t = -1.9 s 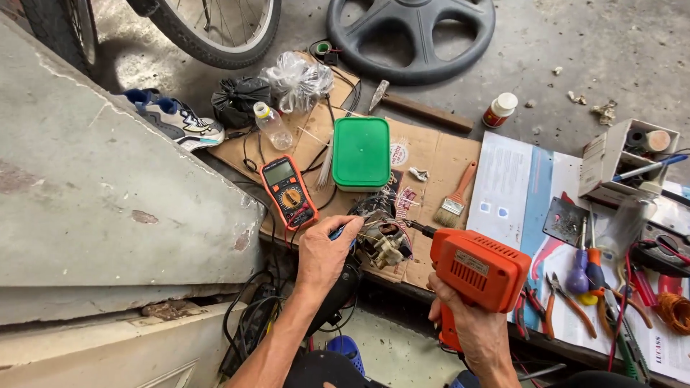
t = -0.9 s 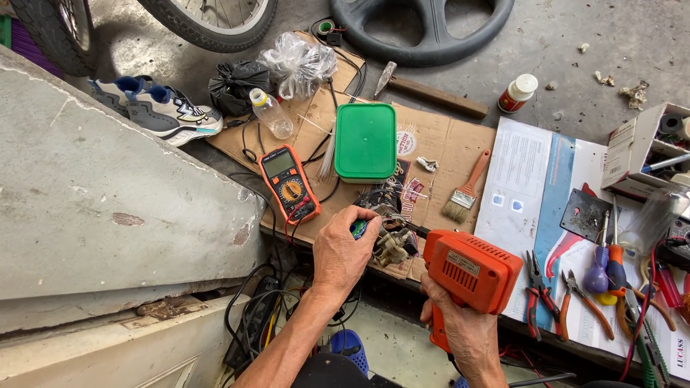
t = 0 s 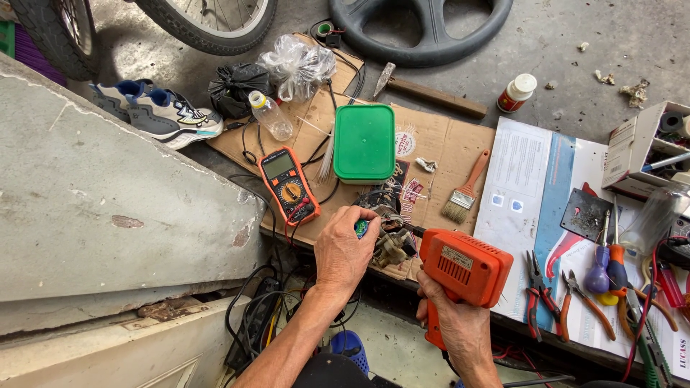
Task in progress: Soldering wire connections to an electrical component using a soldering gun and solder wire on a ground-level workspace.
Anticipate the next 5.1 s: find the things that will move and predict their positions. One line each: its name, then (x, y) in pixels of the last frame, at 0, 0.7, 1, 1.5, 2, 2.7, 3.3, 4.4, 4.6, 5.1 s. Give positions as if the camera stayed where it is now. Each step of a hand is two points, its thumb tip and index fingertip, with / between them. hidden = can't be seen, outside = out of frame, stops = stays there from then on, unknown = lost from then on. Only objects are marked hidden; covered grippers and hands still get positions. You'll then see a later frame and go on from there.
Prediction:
orange soldering gun: (464, 269) (462, 270) (462, 270) (461, 269) (461, 269) (461, 270) (461, 269) (484, 269) (472, 267) (464, 267)
right hand: (423, 276)/(422, 275) (422, 275)/(421, 273) (422, 276)/(422, 271) (422, 275)/(422, 270) (421, 275)/(420, 272) (422, 275)/(421, 272) (421, 274)/(421, 273) (442, 268)/(440, 270) (430, 271)/(431, 266) (423, 273)/(425, 277)

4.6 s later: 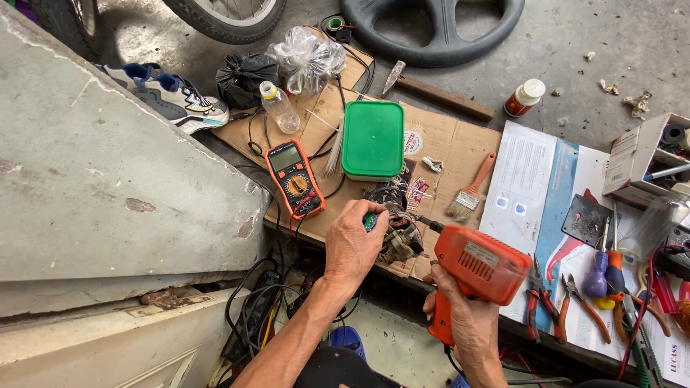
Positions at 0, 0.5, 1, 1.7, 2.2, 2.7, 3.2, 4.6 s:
blue solder wire spool: (370, 221) (374, 221) (377, 221) (380, 221) (382, 222) (383, 221) (383, 220) (323, 245)
left hand: (385, 214)/(381, 216) (387, 215)/(383, 216) (389, 216)/(384, 217) (391, 217)/(386, 216) (392, 217)/(390, 217) (392, 216)/(390, 216) (394, 216)/(389, 215) (339, 232)/(337, 228)
right hand: (438, 269)/(438, 264) (431, 271)/(432, 274) (430, 270)/(431, 270) (435, 268)/(438, 263) (430, 267)/(432, 272) (430, 268)/(433, 270) (430, 268)/(433, 268) (447, 264)/(449, 255)

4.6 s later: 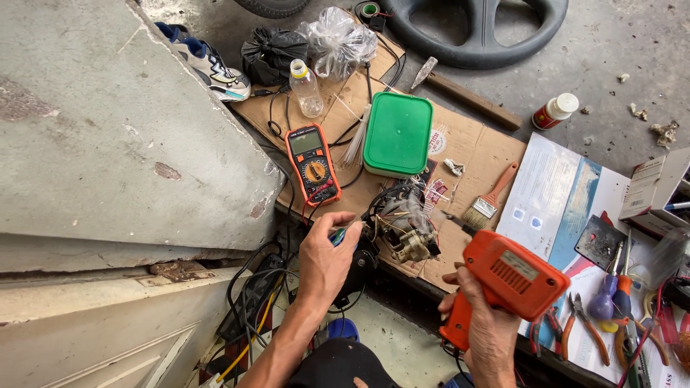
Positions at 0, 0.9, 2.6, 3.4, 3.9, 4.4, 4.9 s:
orange soldering gun: (510, 277) outside outside (604, 277) (518, 264) (498, 257) (495, 256)
blue solder wire spool: (337, 236) (504, 244) (516, 256) stops
left hand: (357, 225)/(355, 220) (523, 246)/(515, 222) unknown
right hand: (464, 271)/(466, 262) outside outside (553, 278)/(556, 259) (477, 271)/(479, 257) (460, 265)/(463, 260) (457, 264)/(461, 259)

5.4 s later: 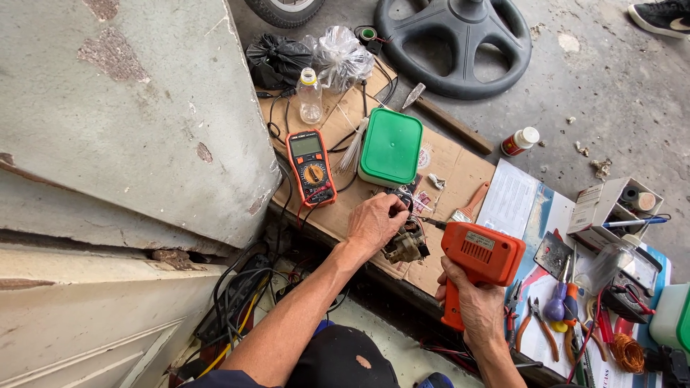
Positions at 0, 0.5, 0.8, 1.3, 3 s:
orange soldering gun: (481, 255) (482, 256) (482, 257) (483, 256) (510, 214)
left hand: (408, 212)/(401, 213) (408, 212)/(401, 212) (409, 212)/(402, 213) (409, 212)/(402, 214) (303, 265)/(294, 249)
right hand: (448, 261)/(450, 259) (449, 262)/(450, 260) (449, 261)/(451, 259) (451, 260)/(451, 260) (506, 218)/(510, 227)

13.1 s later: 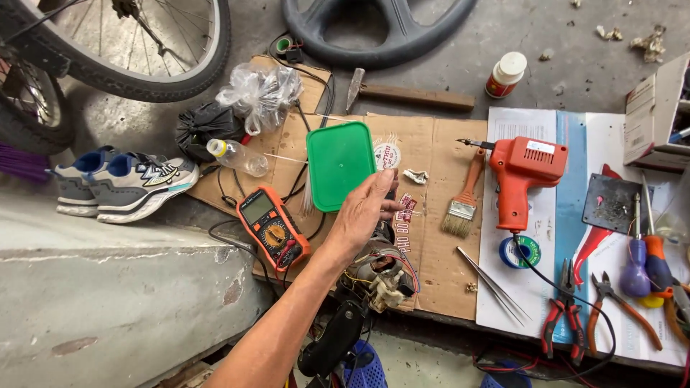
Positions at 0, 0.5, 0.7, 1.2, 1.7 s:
left hand: (389, 169)/(396, 170) (434, 175)/(433, 173) (494, 218)/(488, 215) outside outside

